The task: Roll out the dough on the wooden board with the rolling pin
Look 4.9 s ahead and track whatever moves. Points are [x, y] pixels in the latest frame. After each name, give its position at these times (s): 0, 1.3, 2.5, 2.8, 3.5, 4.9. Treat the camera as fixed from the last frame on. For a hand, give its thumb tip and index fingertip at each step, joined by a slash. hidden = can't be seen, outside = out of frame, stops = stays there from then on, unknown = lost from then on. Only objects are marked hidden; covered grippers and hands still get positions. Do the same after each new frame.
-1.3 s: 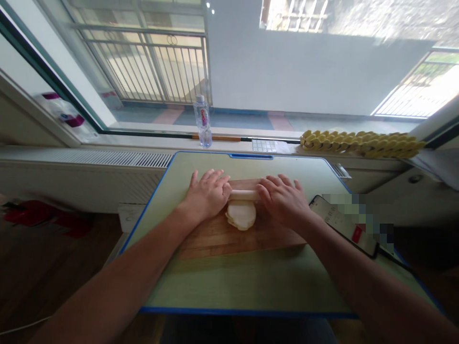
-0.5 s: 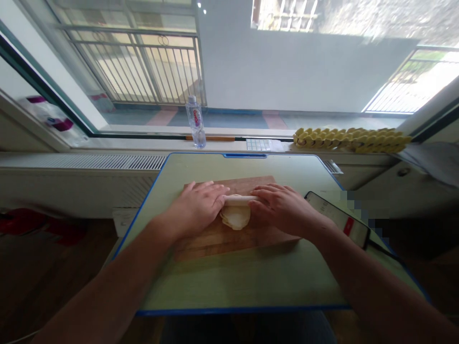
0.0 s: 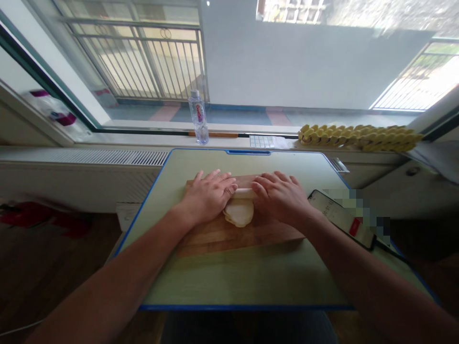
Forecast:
wooden rolling pin: [244, 193] [241, 200] [244, 198] [245, 198] [243, 198] [242, 202]
left hand: [237, 187]/[237, 180] [230, 189]/[234, 178] [232, 188]/[233, 184] [231, 189]/[233, 183] [230, 188]/[233, 175] [220, 187]/[223, 175]
right hand: [255, 185]/[253, 182] [256, 199]/[249, 197] [260, 184]/[257, 178] [262, 189]/[257, 182] [258, 193]/[254, 187] [261, 191]/[258, 181]

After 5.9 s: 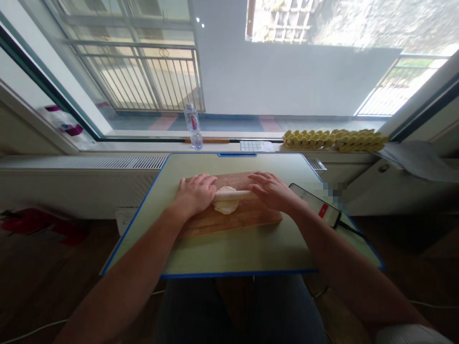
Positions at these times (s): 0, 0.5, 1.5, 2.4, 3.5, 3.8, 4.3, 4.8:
wooden rolling pin: [234, 195] [233, 194] [238, 218] [236, 229] [238, 225] [236, 224] [229, 224] [233, 225]
wooden cutting board: [229, 202] [229, 202] [234, 227] [233, 231] stops
flat round of dough: [226, 200] [226, 200] [229, 225] [231, 233] stops
left hand: [213, 185]/[217, 180] [214, 183]/[215, 178] [216, 204]/[222, 195] [213, 226]/[216, 214] [214, 219]/[219, 210] [211, 225]/[216, 219] [205, 213]/[211, 207] [211, 213]/[217, 209]
right hand: [252, 186]/[248, 177] [252, 185]/[246, 179] [261, 219]/[255, 214] [264, 227]/[266, 212] [260, 218]/[260, 208] [256, 217]/[254, 210] [258, 218]/[256, 217] [262, 220]/[258, 219]

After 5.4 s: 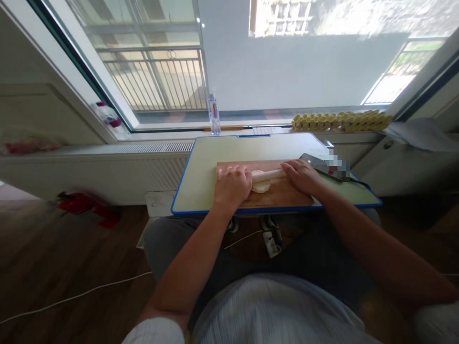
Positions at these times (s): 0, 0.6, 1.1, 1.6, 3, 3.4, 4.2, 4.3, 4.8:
right hand: [285, 167]/[279, 169] [281, 173]/[274, 177] [276, 168]/[271, 173] [276, 168]/[271, 170] [273, 165]/[273, 159] [279, 179]/[281, 167] [271, 173]/[274, 164] [273, 179]/[276, 167] [275, 188]/[277, 171]

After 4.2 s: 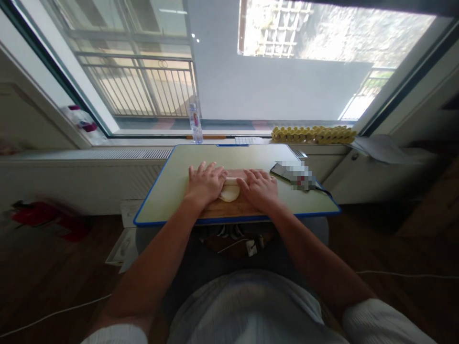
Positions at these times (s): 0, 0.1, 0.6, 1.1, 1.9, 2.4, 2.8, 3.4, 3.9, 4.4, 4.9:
wooden rolling pin: [232, 181] [234, 182] [232, 186] [233, 187] [232, 184] [232, 180] [232, 190] [229, 187] [231, 194] [232, 194] [231, 184]
left hand: [226, 174]/[223, 168] [225, 176]/[222, 169] [221, 190]/[216, 177] [220, 192]/[217, 178] [220, 186]/[217, 175] [222, 180]/[220, 171] [217, 200]/[217, 187] [216, 178]/[218, 176] [217, 195]/[212, 180] [219, 199]/[213, 183] [221, 177]/[217, 172]
right hand: [239, 179]/[244, 171] [240, 184]/[245, 173] [240, 194]/[245, 178] [241, 195]/[246, 179] [239, 191]/[243, 177] [239, 184]/[243, 174] [245, 192]/[244, 186] [239, 182]/[246, 175] [241, 196]/[248, 181] [244, 199]/[247, 183] [239, 180]/[243, 172]

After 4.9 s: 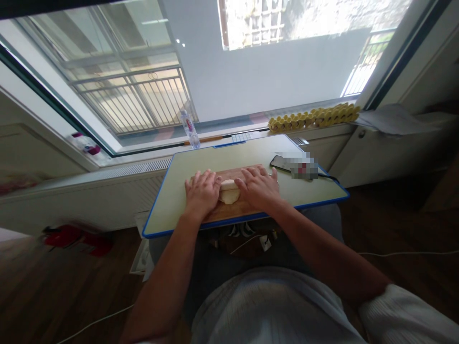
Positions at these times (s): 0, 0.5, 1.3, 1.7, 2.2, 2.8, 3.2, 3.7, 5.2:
wooden rolling pin: [230, 184] [232, 194] [233, 192] [231, 181] [233, 191] [232, 189] [233, 182] [233, 192] [229, 178]
left hand: [219, 179]/[216, 174] [219, 202]/[211, 186] [219, 199]/[212, 184] [220, 176]/[218, 172] [219, 197]/[213, 184] [219, 194]/[213, 180] [220, 182]/[215, 173] [219, 200]/[213, 184] [221, 175]/[220, 172]
right hand: [237, 179]/[242, 170] [244, 208]/[247, 187] [242, 206]/[247, 185] [236, 177]/[242, 168] [242, 205]/[247, 184] [240, 201]/[247, 181] [238, 186]/[245, 171] [242, 209]/[247, 186] [234, 173]/[242, 165]

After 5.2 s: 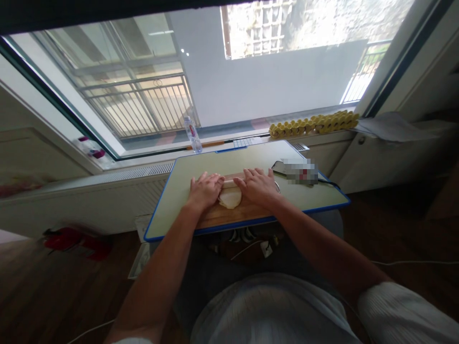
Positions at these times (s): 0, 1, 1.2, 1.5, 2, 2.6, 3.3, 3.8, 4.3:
wooden rolling pin: [231, 183] [235, 188] [238, 196] [234, 186] [235, 196] [233, 197] [232, 196] [238, 205] [234, 192]
left hand: [223, 179]/[222, 176] [226, 192]/[223, 184] [226, 214]/[221, 196] [224, 190]/[221, 182] [224, 205]/[219, 191] [224, 209]/[219, 194] [213, 192]/[213, 181] [225, 206]/[223, 194] [223, 186]/[223, 181]
right hand: [236, 178]/[244, 170] [240, 192]/[245, 180] [245, 213]/[249, 193] [240, 190]/[243, 177] [245, 208]/[247, 190] [244, 203]/[247, 187] [242, 190]/[243, 191] [245, 216]/[249, 194] [241, 187]/[244, 177]

